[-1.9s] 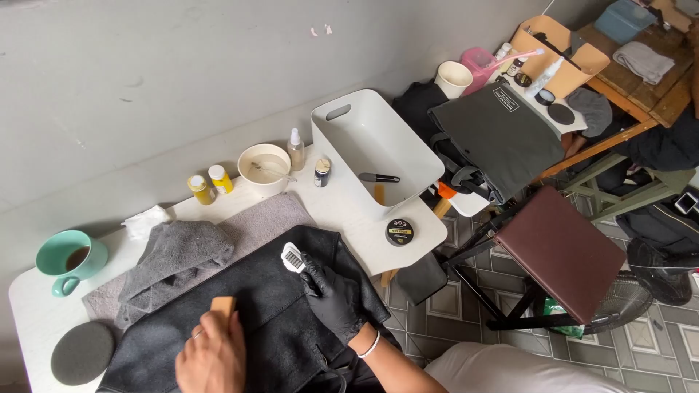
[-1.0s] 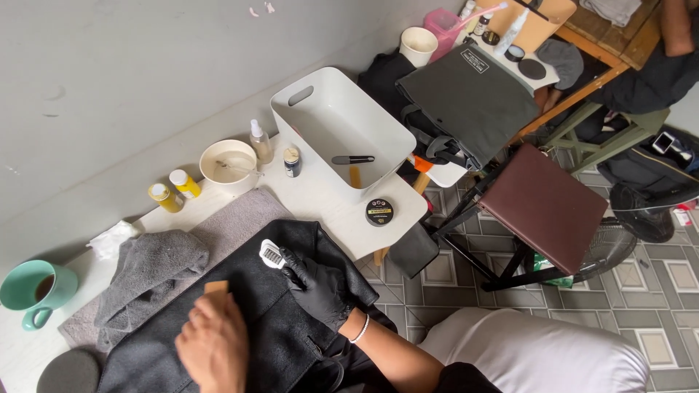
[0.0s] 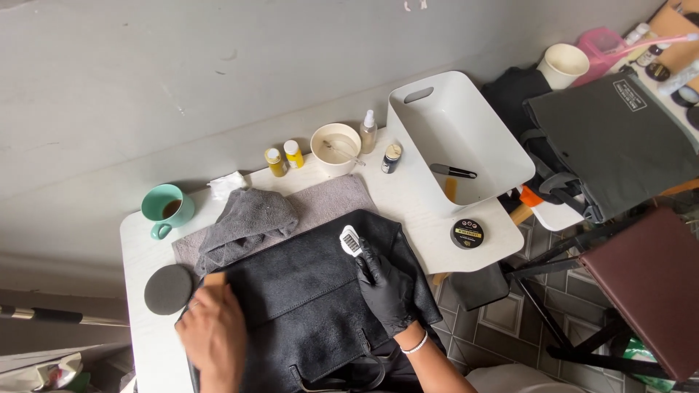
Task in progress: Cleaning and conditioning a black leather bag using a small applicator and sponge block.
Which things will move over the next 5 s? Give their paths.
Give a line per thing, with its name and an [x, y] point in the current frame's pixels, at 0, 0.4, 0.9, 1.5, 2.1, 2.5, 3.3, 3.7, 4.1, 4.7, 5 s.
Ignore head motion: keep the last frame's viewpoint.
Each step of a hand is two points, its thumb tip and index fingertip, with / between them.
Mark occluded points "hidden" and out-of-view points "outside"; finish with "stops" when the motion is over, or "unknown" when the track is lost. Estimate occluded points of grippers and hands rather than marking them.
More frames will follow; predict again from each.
wooden block brush with black bristles: [215, 284] [317, 257] [271, 287] [260, 266] [328, 246] [296, 254] [240, 269] [237, 270] [236, 272] [238, 270] [245, 289]
small white-headed brush with black handle: [354, 247] [353, 249] [348, 250] [351, 249] [356, 244] [356, 245] [329, 289] [333, 252] [283, 287] [358, 274] [328, 251]
left hand: [226, 285]/[210, 303] [326, 267]/[303, 260] [282, 295]/[260, 301] [270, 271]/[250, 282] [335, 253]/[316, 260] unknown
right hand: [359, 260]/[361, 245] [360, 263]/[359, 246] [355, 263]/[353, 246] [358, 262]/[357, 245] [361, 261]/[372, 244] [364, 265]/[367, 241] [337, 304]/[332, 280] [337, 265]/[339, 249] [292, 307]/[288, 282] [362, 291]/[361, 266] [333, 264]/[330, 242]

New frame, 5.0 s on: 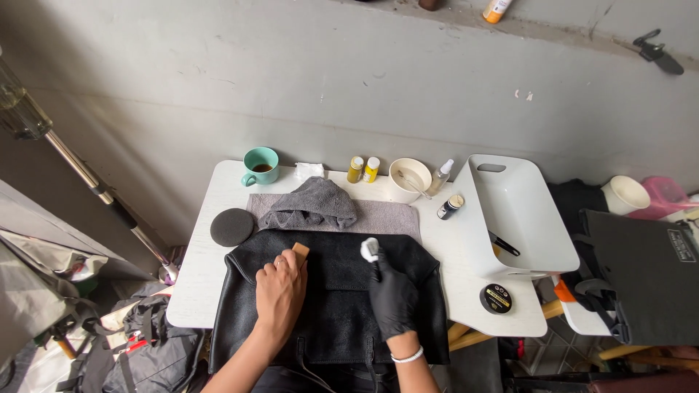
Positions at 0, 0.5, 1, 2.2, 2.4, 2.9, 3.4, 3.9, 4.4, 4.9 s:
wooden block brush with black bristles: [299, 252] [320, 264] [364, 248] [364, 258] [329, 263] [308, 229] [355, 266] [279, 234] [316, 253] [273, 246]
small white-headed brush with black handle: [372, 255] [349, 287] [422, 282] [398, 260] [356, 250] [374, 295] [379, 247] [321, 273] [336, 248] [306, 270]
left hand: [305, 259]/[285, 258] [326, 274]/[306, 270] [367, 259]/[350, 248] [368, 265]/[350, 254] [335, 269]/[313, 265] [312, 237]/[294, 231] [358, 276]/[340, 268] [287, 241]/[266, 241] [319, 261]/[301, 254] [282, 253]/[261, 253]
right hand: [373, 268]/[377, 249] [352, 303]/[352, 281] [412, 301]/[427, 276] [395, 277]/[404, 248] [360, 263]/[360, 260] [375, 314]/[382, 287] [381, 263]/[384, 241] [326, 288]/[327, 265] [342, 264]/[341, 242] [316, 286]/[311, 263]

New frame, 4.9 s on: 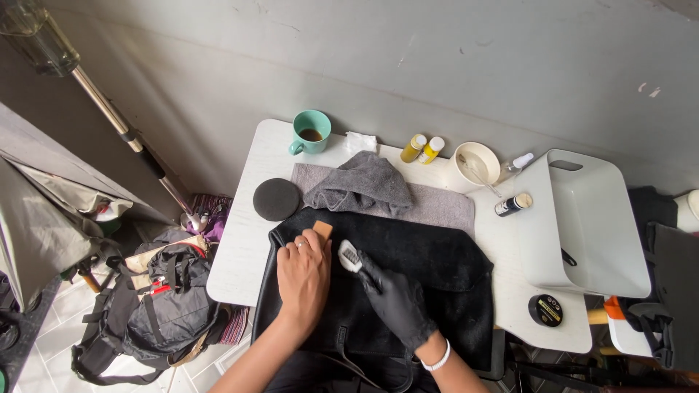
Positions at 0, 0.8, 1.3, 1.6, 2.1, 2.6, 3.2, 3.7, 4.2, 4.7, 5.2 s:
wooden block brush with black bristles: [321, 231] [385, 257] [388, 222] [435, 250] [362, 239] [439, 241] [375, 241] [443, 244] [379, 256] [374, 219] [373, 256]
small white-headed brush with black handle: [354, 261] [392, 240] [435, 293] [469, 266] [407, 264] [478, 287] [424, 258] [476, 289] [418, 257] [449, 295] [401, 247]
left hand: [330, 241]/[307, 237] [389, 268]/[370, 260] [393, 234]/[375, 226] [436, 259]/[419, 247] [368, 249]/[348, 242] [441, 251]/[421, 237] [382, 253]/[362, 246] [443, 254]/[425, 239] [385, 267]/[364, 258] [380, 229]/[358, 222] [379, 265]/[357, 260]
right hand: [363, 280]/[359, 255] [398, 265]/[400, 235] [437, 312]/[443, 287] [468, 285]/[477, 263] [410, 284]/[415, 257] [477, 307]/[487, 282] [429, 282]/[433, 251] [474, 309]/[484, 287] [423, 280]/[427, 251] [448, 314]/[456, 293] [404, 268]/[406, 250]

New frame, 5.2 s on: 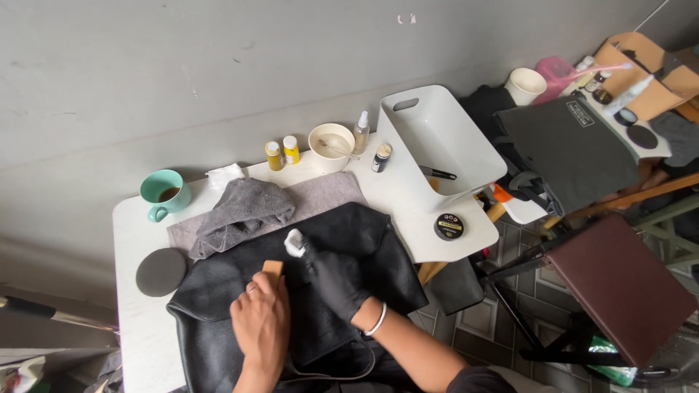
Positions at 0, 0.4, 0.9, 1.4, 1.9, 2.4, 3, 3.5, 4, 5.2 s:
wooden block brush with black bristles: [272, 271] [214, 264] [306, 253] [238, 315] [274, 304] [321, 324] [244, 385] [300, 243] [290, 247] [290, 247]
small white-headed brush with black handle: [298, 248] [314, 280] [346, 236] [288, 301] [323, 322] [401, 277] [282, 193] [332, 220] [324, 214] [324, 214]
dark gray microfiber cloth: [242, 214] [242, 214] [242, 214] [242, 214] [242, 214] [242, 214] [242, 214] [242, 214] [259, 205] [131, 346]
left hand: [282, 276]/[258, 284] [228, 265]/[206, 281] [315, 258]/[292, 256] [250, 319]/[235, 335] [286, 312]/[262, 321] [335, 337]/[310, 337] [257, 387]/[239, 392] [302, 259]/[290, 255] [245, 220]/[248, 206] outside
right hand: [309, 264]/[305, 248] [330, 297]/[324, 278] [355, 252]/[352, 225] [301, 312]/[287, 289] [334, 335]/[327, 317] [400, 294]/[403, 283] [267, 217]/[281, 213] [336, 235]/[337, 224] [345, 242]/[342, 227] [154, 344]/[142, 294]

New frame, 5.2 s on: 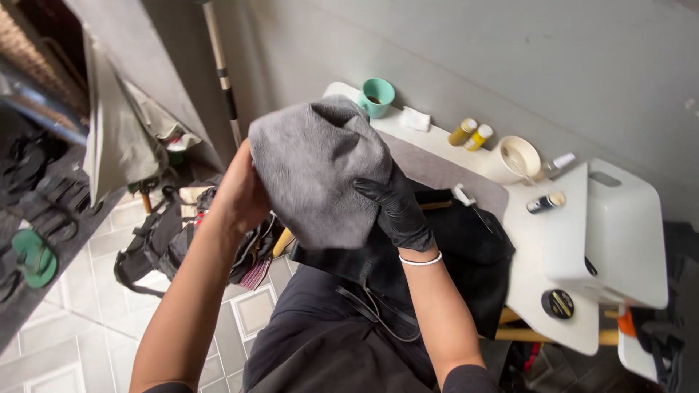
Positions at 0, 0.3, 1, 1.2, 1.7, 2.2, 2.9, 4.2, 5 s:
wooden block brush with black bristles: [435, 200] [435, 200] [435, 200] [435, 200] [435, 200] [435, 200] [435, 200] [435, 200] [349, 211]
small white-headed brush with black handle: [469, 201] [469, 201] [469, 201] [469, 201] [469, 201] [469, 201] [469, 201] [498, 209] [509, 259]
dark gray microfiber cloth: [319, 169] [276, 187] [234, 176] [239, 203] [272, 220] [301, 246] [295, 181] [308, 182] [308, 182]
left hand: [247, 120]/[270, 126] [236, 177]/[234, 163] [161, 165]/[158, 157] [176, 173]/[167, 171] [256, 246]/[225, 228] [299, 263]/[297, 229] [300, 184]/[276, 162] [431, 217]/[428, 189] [366, 222]/[341, 226]
right hand: [355, 176]/[364, 142] [310, 164]/[321, 130] [275, 169]/[280, 149] [263, 163]/[267, 151] [288, 205]/[279, 189] [313, 222]/[315, 188] [423, 231]/[429, 220] [507, 231]/[505, 220] [508, 275]/[516, 275]

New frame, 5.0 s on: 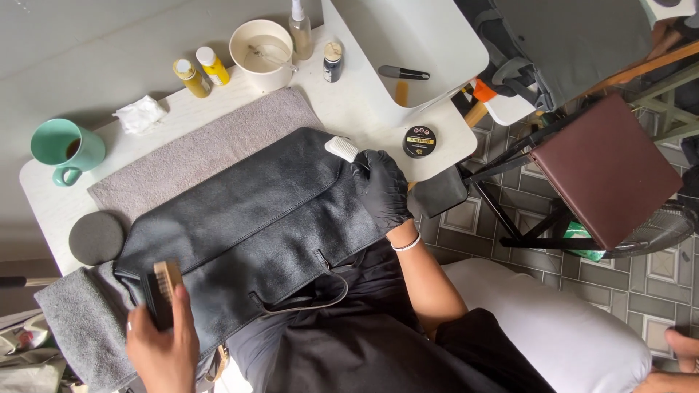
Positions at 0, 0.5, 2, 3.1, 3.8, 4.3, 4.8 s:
wooden block brush with black bristles: [163, 293] [186, 325] [110, 322] [206, 235] [220, 225] [230, 215] [274, 189]
small white-headed brush with black handle: [346, 152] [342, 143] [381, 67] [298, 183] [300, 185] [281, 201] [308, 181]
black leather tote bag: [253, 229] [253, 229] [261, 195] [253, 188] stops
left hand: [183, 289]/[172, 313] [204, 325]/[179, 337] [97, 336]/[117, 309] [227, 254]/[183, 233] [224, 237]/[217, 231] [239, 227]/[218, 205] [277, 208]/[262, 180]
right hand: [356, 168]/[361, 160] [344, 157]/[355, 156] [361, 99]/[379, 105] [303, 196]/[298, 177] [316, 199]/[312, 188] [304, 223]/[289, 205] [324, 202]/[311, 183]

